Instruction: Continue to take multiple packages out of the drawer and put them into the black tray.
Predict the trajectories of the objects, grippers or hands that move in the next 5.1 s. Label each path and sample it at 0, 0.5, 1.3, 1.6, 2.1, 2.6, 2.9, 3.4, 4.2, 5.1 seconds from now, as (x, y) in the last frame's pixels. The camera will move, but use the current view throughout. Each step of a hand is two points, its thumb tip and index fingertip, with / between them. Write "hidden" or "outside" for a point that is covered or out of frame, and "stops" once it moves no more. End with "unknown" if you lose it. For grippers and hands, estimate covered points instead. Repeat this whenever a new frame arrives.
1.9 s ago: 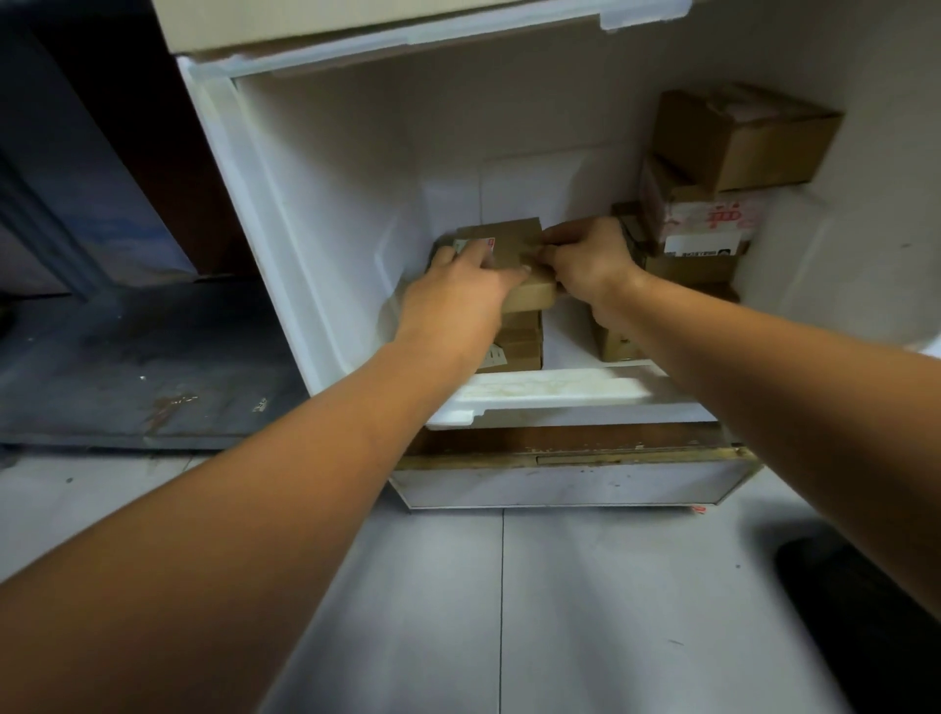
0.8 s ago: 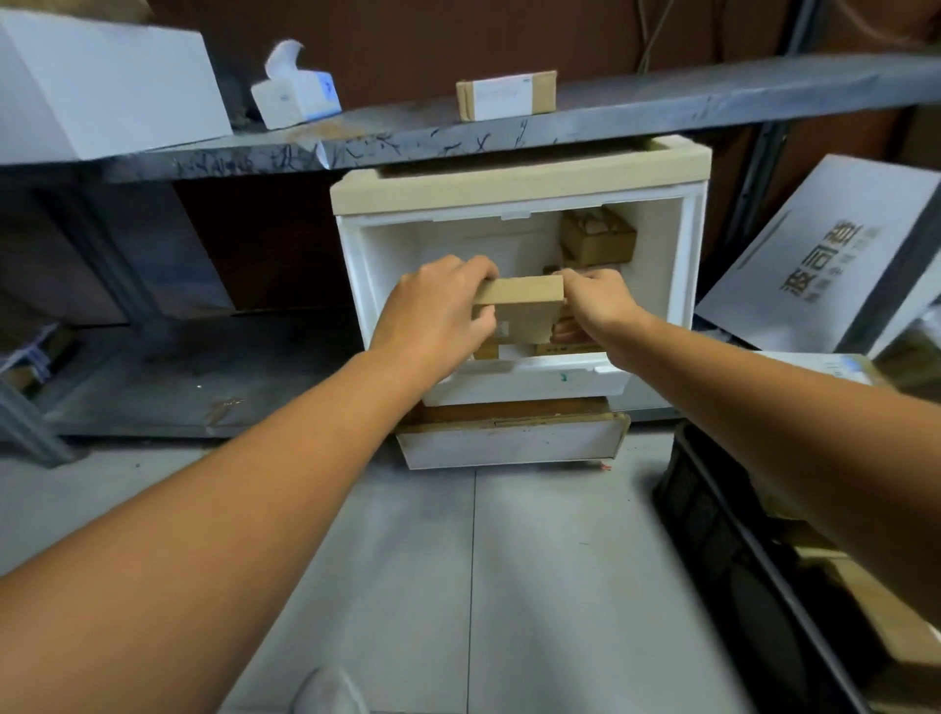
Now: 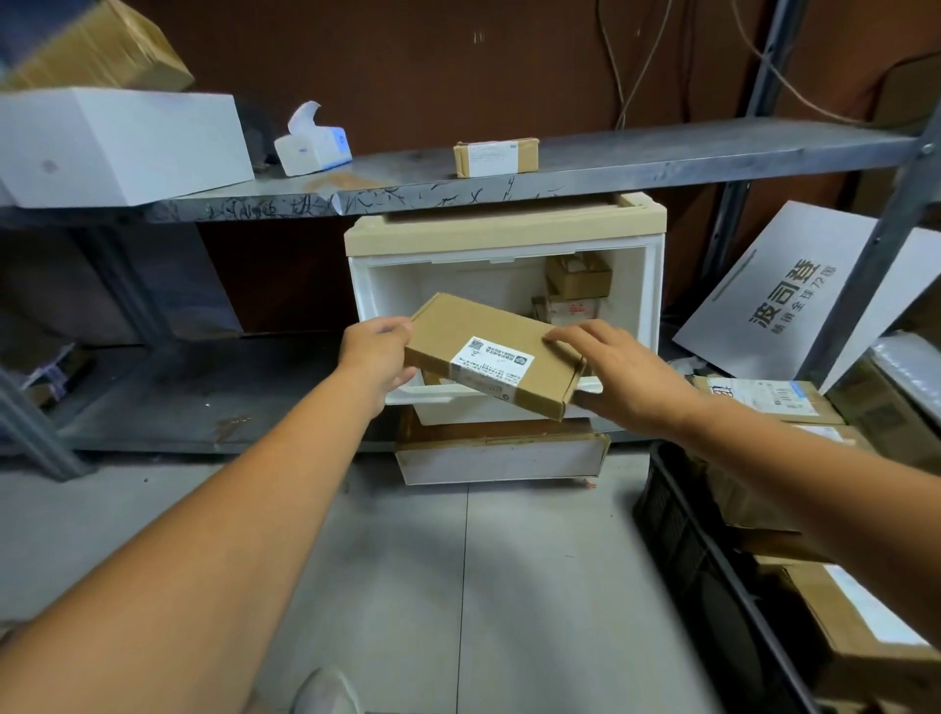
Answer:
flat brown cardboard mailer box: (494, 355) (516, 325) (492, 326) (551, 294) (537, 305) (520, 345) (514, 344) (505, 344) (508, 350) (604, 328)
left hand: (405, 326)/(412, 320) (428, 315)/(431, 332) (443, 293)/(454, 332) (453, 331)/(448, 343) (463, 339)/(453, 329) (445, 351)/(433, 332) (437, 336)/(426, 311) (428, 333)/(426, 329) (447, 364)/(445, 323) (536, 347)/(531, 298)
right hand: (570, 399)/(548, 332) (569, 303)/(593, 277) (552, 353)/(546, 320) (551, 314)/(572, 282) (558, 313)/(576, 311) (587, 325)/(601, 310) (583, 308)/(601, 302) (585, 309)/(592, 321) (570, 356)/(579, 317) (656, 353)/(670, 311)

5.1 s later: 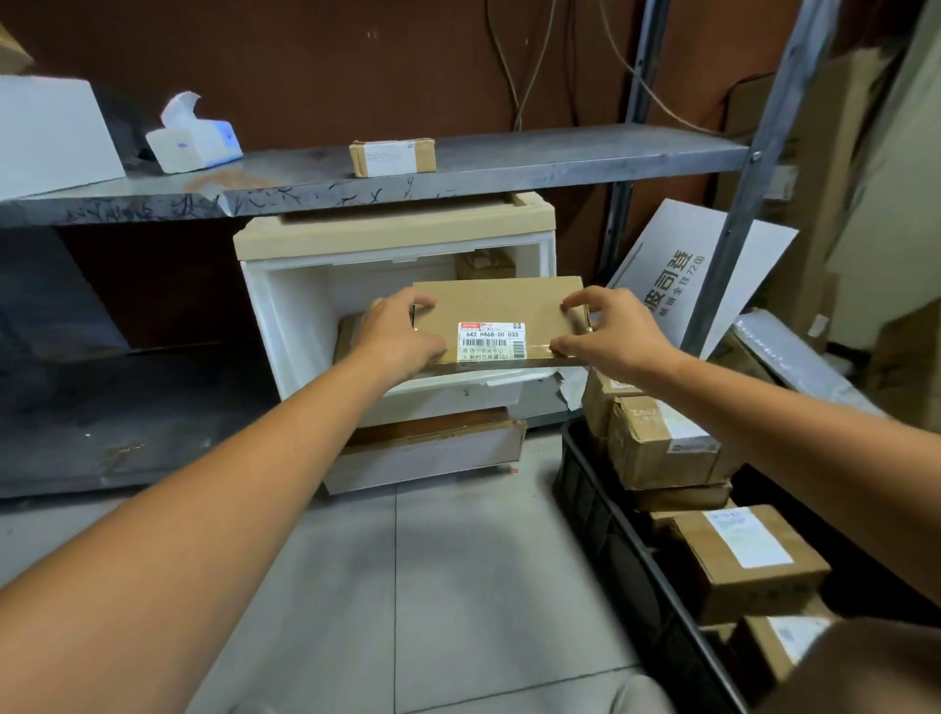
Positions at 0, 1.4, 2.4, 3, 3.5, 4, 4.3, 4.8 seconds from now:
flat brown cardboard mailer box: (500, 321) (735, 467) (730, 547) stops
left hand: (441, 343)/(434, 296) (705, 482)/(697, 439) (712, 555)/(694, 519) (627, 492)/(610, 476) (508, 388)/(499, 377) (381, 376)/(375, 365) (375, 370)/(370, 356) (377, 358)/(373, 339)
right hand: (549, 340)/(560, 302) (827, 508)/(839, 465) (800, 569)/(797, 530) (767, 486)/(773, 471) (591, 381)/(597, 369) (463, 371)/(474, 364) (445, 357)/(451, 348) (426, 344)/(428, 340)

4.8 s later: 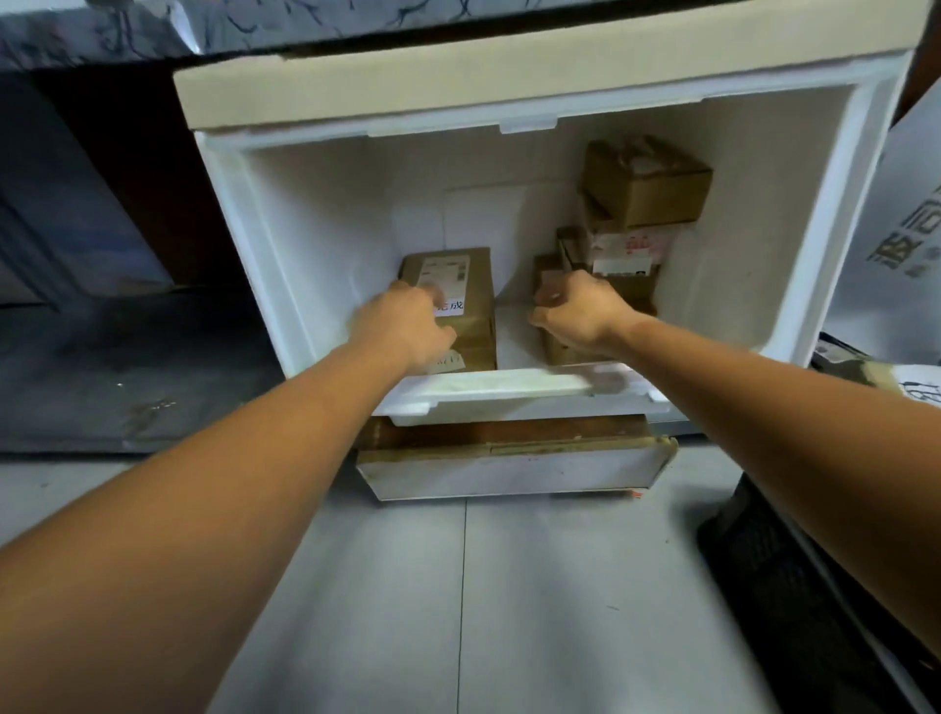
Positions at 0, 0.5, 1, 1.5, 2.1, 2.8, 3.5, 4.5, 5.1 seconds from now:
larger taped cardboard box with white labels: (451, 306) (451, 306) (453, 314) (456, 293) (498, 274) (555, 348) (506, 391) (471, 331) (551, 308)
left hand: (448, 328)/(442, 296) (444, 336)/(445, 284) (455, 341)/(449, 283) (450, 320)/(456, 262) (487, 311)/(498, 230) (557, 585)/(627, 149) (522, 469)/(391, 207) (61, 191)/(290, 359) (272, 307)/(307, 301)
right hand: (529, 310)/(531, 302) (492, 285)/(492, 285) (480, 285)/(483, 278) (487, 262)/(489, 255) (550, 220)/(546, 220) (717, 228)/(705, 295) (760, 319)/(694, 261) (732, 570)/(855, 83) outside/(764, 294)

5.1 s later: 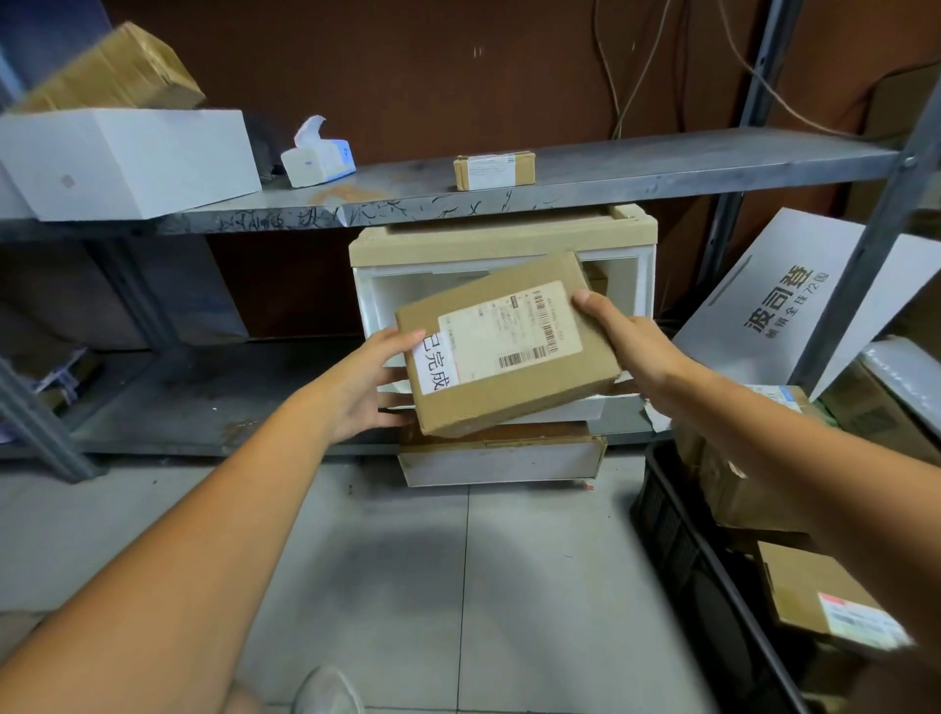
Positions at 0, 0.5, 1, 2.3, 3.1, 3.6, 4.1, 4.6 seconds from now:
larger taped cardboard box with white labels: (507, 345) (517, 353) (480, 352) (493, 355) (556, 349) (740, 430) (839, 545) (825, 568)
left hand: (426, 338)/(424, 338) (428, 329)/(428, 336) (393, 294)/(401, 336) (406, 313)/(419, 353) (499, 345)/(465, 328) (710, 418)/(668, 393) (826, 520)/(778, 494) (818, 532)/(772, 510)
right hand: (576, 294)/(561, 337) (584, 304)/(562, 343) (545, 410)/(549, 287) (530, 416)/(535, 299) (633, 354)/(638, 328) (868, 445)/(893, 428) outside outside

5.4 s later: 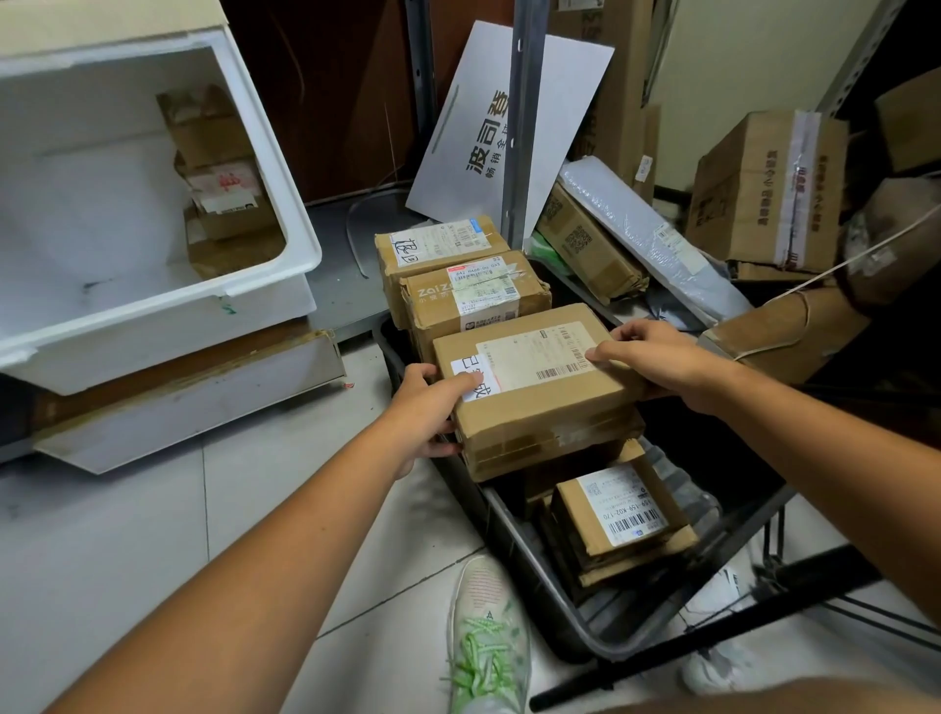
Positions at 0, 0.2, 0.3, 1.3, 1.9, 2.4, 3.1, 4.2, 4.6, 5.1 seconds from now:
small cardboard box with torn label: (204, 124) (204, 124) (204, 124) (204, 124) (204, 124) (204, 124) (204, 124) (184, 133) (147, 173) (47, 237)
left hand: (478, 375)/(446, 369) (476, 376)/(446, 371) (473, 374)/(448, 370) (393, 343)/(374, 337) (9, 331)/(7, 313) (58, 302)/(55, 288) (140, 193)/(124, 145) (154, 167)/(172, 108) (85, 205)/(109, 137) outside
right hand: (587, 353)/(598, 347) (585, 349)/(595, 344) (586, 348)/(595, 342) (549, 315)/(564, 295) (208, 293)/(235, 266) (166, 250)/(188, 226) (208, 181)/(230, 178) (181, 119)/(207, 156) (150, 152)/(180, 182) (73, 194)/(94, 238)

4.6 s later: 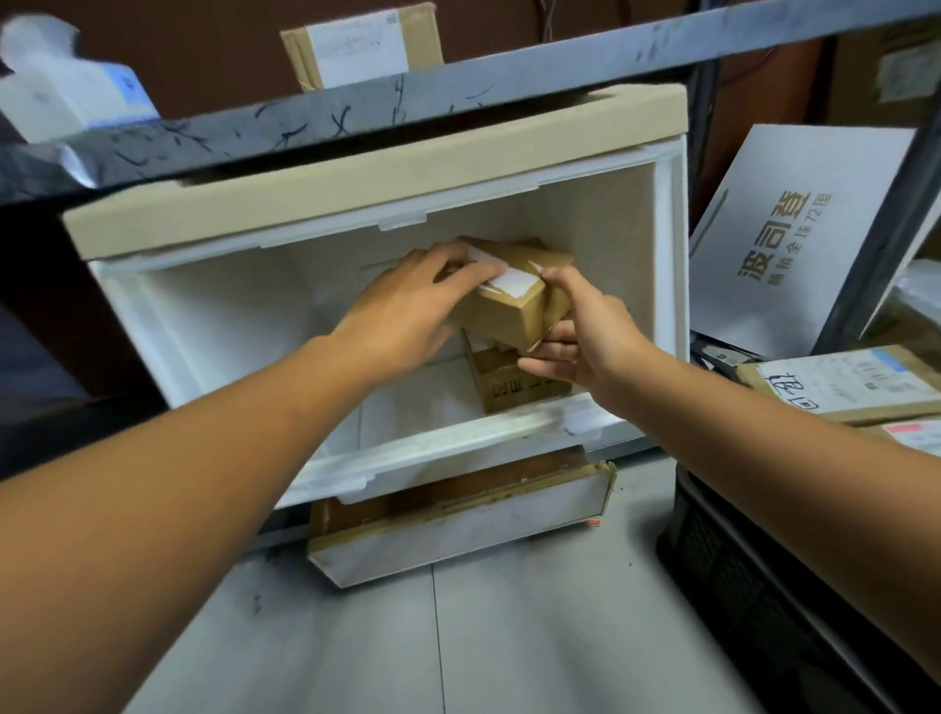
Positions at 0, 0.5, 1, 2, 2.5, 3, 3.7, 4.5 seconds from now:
small cardboard box with torn label: (507, 291) (473, 374) (441, 337) (450, 400) (449, 365) (505, 360) outside outside
left hand: (447, 323)/(495, 257) (406, 432)/(437, 318) (407, 413)/(353, 301) (327, 296)/(295, 263) (274, 342)/(338, 407) (374, 394)/(350, 327) outside/(828, 317) outside
right hand: (538, 272)/(536, 301) (540, 332)/(517, 378) (605, 265)/(569, 280) (477, 383)/(518, 440) (511, 427)/(544, 190) (654, 300)/(651, 298) outside outside

